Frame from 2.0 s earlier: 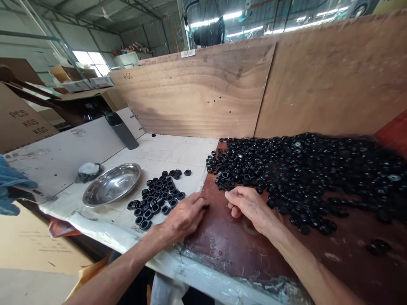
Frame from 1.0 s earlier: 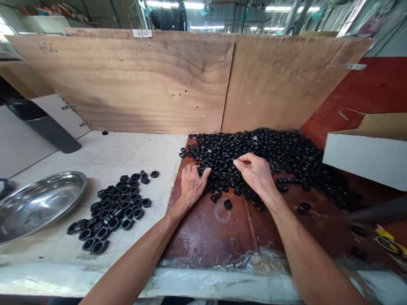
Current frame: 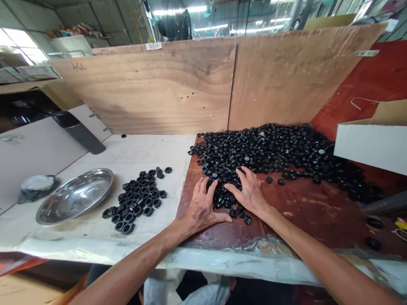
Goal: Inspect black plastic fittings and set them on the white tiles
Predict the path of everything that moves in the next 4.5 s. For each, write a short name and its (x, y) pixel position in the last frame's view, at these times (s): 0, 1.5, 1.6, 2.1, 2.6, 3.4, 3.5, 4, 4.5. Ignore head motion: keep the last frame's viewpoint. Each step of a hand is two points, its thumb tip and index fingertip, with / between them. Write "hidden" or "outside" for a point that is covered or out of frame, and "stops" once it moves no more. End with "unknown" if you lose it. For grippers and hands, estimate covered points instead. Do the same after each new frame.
left hand: (231, 222)/(217, 181) (212, 205)/(215, 200) (218, 207)/(216, 202) (193, 193)/(195, 194) (199, 201)/(201, 195) (203, 191)/(204, 187) (203, 191)/(205, 188) (206, 193)/(205, 188) (209, 197)/(207, 190)
right hand: (227, 185)/(236, 170) (225, 199)/(223, 202) (224, 198)/(222, 200) (221, 212)/(215, 210) (216, 202)/(214, 202) (208, 199)/(207, 197) (208, 199)/(206, 199) (210, 194)/(208, 193) (210, 193)/(209, 192)

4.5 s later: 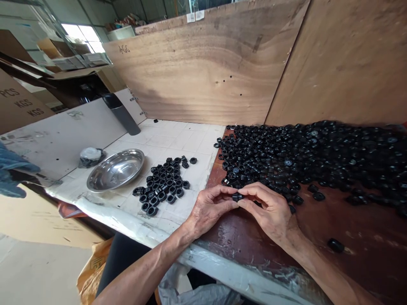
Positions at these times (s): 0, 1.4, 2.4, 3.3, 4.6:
black plastic fitting: (237, 197) (234, 198) (229, 210) hidden hidden
left hand: (241, 203)/(237, 193) (238, 203)/(237, 194) (230, 216)/(233, 205) (230, 207)/(230, 207) (198, 171)/(198, 170)
right hand: (241, 198)/(239, 196) (241, 200)/(240, 201) (232, 207)/(234, 210) (248, 212)/(248, 211) (245, 208)/(247, 212)

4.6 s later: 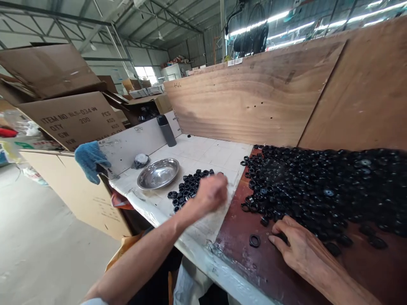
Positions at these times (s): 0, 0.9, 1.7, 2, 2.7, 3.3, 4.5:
black plastic fitting: (254, 241) (257, 243) (261, 225) stops
left hand: (226, 185)/(226, 184) (261, 252)/(264, 239) (266, 231)/(260, 221) (265, 232)/(258, 221) (266, 233)/(259, 222) (266, 231)/(259, 221) (263, 230)/(261, 221)
right hand: (274, 234)/(276, 238) (272, 240)/(267, 237) (266, 228)/(263, 221) (266, 227)/(263, 224) (267, 225)/(264, 215) (267, 227)/(264, 224) (264, 224)/(264, 228)

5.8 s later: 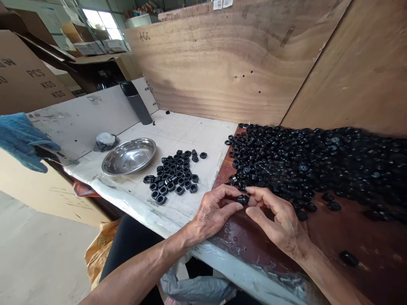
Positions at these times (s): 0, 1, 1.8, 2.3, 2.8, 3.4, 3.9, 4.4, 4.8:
black plastic fitting: (243, 200) (208, 173) stops
black plastic fitting: hidden (246, 200) (238, 195) (246, 198) (249, 199) stops
left hand: (243, 205)/(243, 198) (238, 205)/(243, 200) (235, 198)/(236, 190) (250, 207)/(242, 193) (250, 206)/(249, 196) (251, 206)/(249, 196) (251, 207)/(250, 196) (253, 204)/(250, 196) (253, 202)/(246, 193)
right hand: (250, 205)/(253, 216) (268, 207)/(268, 208) (251, 210)/(247, 211) (252, 201)/(250, 199) (253, 202)/(253, 193) (256, 201)/(253, 197) stops

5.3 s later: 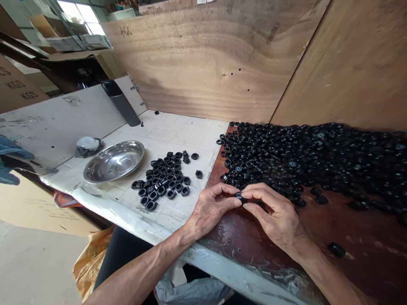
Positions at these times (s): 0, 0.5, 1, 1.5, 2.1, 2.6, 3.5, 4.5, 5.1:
black plastic fitting: (240, 197) (242, 197) (240, 196) (243, 197) (241, 197) (241, 198) (194, 171) stops
left hand: (244, 201)/(239, 196) (243, 202)/(241, 196) (243, 201)/(241, 195) (243, 201)/(241, 195) (240, 201)/(240, 195) (240, 199)/(239, 194) (224, 192)/(226, 182) (235, 200)/(236, 191) (239, 199)/(236, 187)
right hand: (247, 201)/(244, 199) (246, 203)/(244, 200) (251, 200)/(257, 215) (248, 199)/(249, 202) (243, 198)/(244, 202) (242, 198)/(242, 197) (246, 202)/(241, 190) (245, 203)/(247, 202) (252, 196)/(252, 188)

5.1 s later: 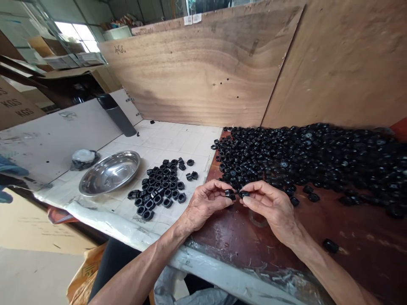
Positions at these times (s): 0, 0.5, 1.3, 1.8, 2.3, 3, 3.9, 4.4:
black plastic fitting: (230, 194) (236, 195) (237, 197) (231, 192) (235, 196) (190, 181) stops
black plastic fitting: hidden hidden hidden hidden hidden hidden (245, 201) (237, 204)
left hand: (232, 201)/(230, 190) (234, 201)/(228, 201) (240, 205)/(238, 196) (236, 199)/(232, 189) (238, 202)/(236, 195) (205, 196)/(208, 188) (226, 205)/(230, 194) (231, 207)/(230, 194)
right hand: (244, 197)/(245, 190) (240, 200)/(241, 196) (243, 199)/(243, 207) (239, 204)/(244, 210) (240, 201)/(241, 201) (235, 212)/(228, 199) (244, 202)/(242, 200) (237, 204)/(232, 198)

